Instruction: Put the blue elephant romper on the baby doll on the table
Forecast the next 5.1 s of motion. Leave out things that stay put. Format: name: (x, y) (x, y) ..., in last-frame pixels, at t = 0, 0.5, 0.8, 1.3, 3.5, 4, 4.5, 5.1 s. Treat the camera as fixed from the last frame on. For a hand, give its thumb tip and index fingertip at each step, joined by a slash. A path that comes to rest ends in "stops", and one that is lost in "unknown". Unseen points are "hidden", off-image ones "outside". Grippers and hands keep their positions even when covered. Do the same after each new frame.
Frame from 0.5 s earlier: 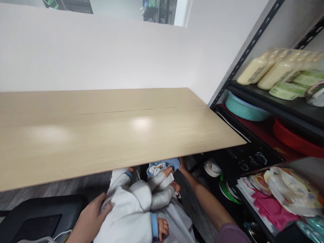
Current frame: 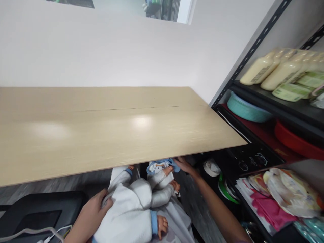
baby doll in white outfit: (132, 206) (133, 205) (134, 205) (130, 207) (142, 165) (141, 157) (138, 143) (137, 129)
left hand: (111, 198)/(111, 200) (111, 196)/(112, 198) (114, 190)/(111, 192) (122, 177)/(125, 175) (122, 140)/(133, 126) (131, 117)/(134, 110) (134, 104)/(138, 105) (135, 96)/(139, 101)
right hand: (171, 158)/(171, 157) (161, 159)/(161, 156) (169, 170)/(168, 160) (155, 235)/(134, 210) (157, 145)/(155, 148) (154, 136)/(154, 136) (165, 136)/(165, 133) (169, 134)/(170, 127)

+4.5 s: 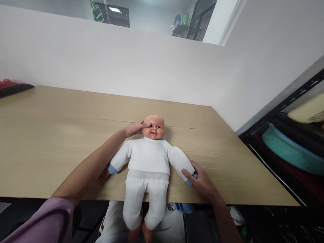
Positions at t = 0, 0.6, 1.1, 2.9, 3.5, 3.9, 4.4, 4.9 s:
baby doll in white outfit: (148, 170) (150, 153) (152, 141) (151, 138) stops
blue elephant romper: hidden hidden hidden (164, 212) outside outside outside outside
left hand: (151, 124)/(154, 122) (154, 114)/(156, 117) (153, 106)/(157, 114) outside outside/(169, 228) outside outside/(150, 231) outside/(142, 226)
right hand: (182, 170)/(181, 162) (186, 167)/(188, 156) (185, 167)/(187, 156) (174, 209)/(172, 203) (167, 240)/(170, 233) outside/(165, 216) outside/(181, 242) outside

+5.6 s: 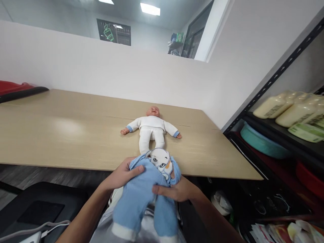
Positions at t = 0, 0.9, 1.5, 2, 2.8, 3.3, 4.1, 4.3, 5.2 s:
blue elephant romper: (149, 189) (151, 170) (150, 160) (147, 162) (151, 154) (151, 148) (149, 152) (153, 157) (156, 154)
left hand: (146, 170)/(146, 171) (141, 165)/(144, 169) (145, 157)/(142, 158) (139, 163)/(142, 161) (142, 151)/(141, 150) (143, 150)/(142, 143) (143, 134)/(142, 133) (158, 150)/(159, 137) (156, 149)/(158, 145)
right hand: (153, 190)/(145, 177) (153, 158)/(149, 161) (150, 162)/(150, 161) (153, 165)/(147, 157) (148, 157)/(148, 147) (148, 153)/(148, 143) (156, 148)/(155, 144) (158, 152)/(160, 150) (168, 144)/(162, 142)

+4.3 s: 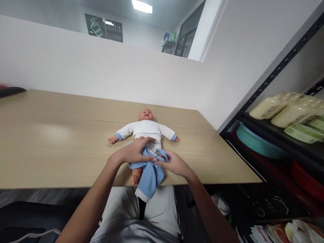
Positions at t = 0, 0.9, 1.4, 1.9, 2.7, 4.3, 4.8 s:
blue elephant romper: (149, 169) (152, 164) (150, 158) (149, 158) (159, 168) (155, 154) (148, 152)
left hand: (154, 160)/(154, 144) (152, 159)/(154, 154) (152, 152)/(154, 149) unknown
right hand: (155, 162)/(156, 159) (165, 152)/(159, 150) (159, 159)/(153, 156) (151, 163)/(149, 157) (170, 178)/(170, 167) (164, 155)/(160, 146) (160, 152)/(159, 144)

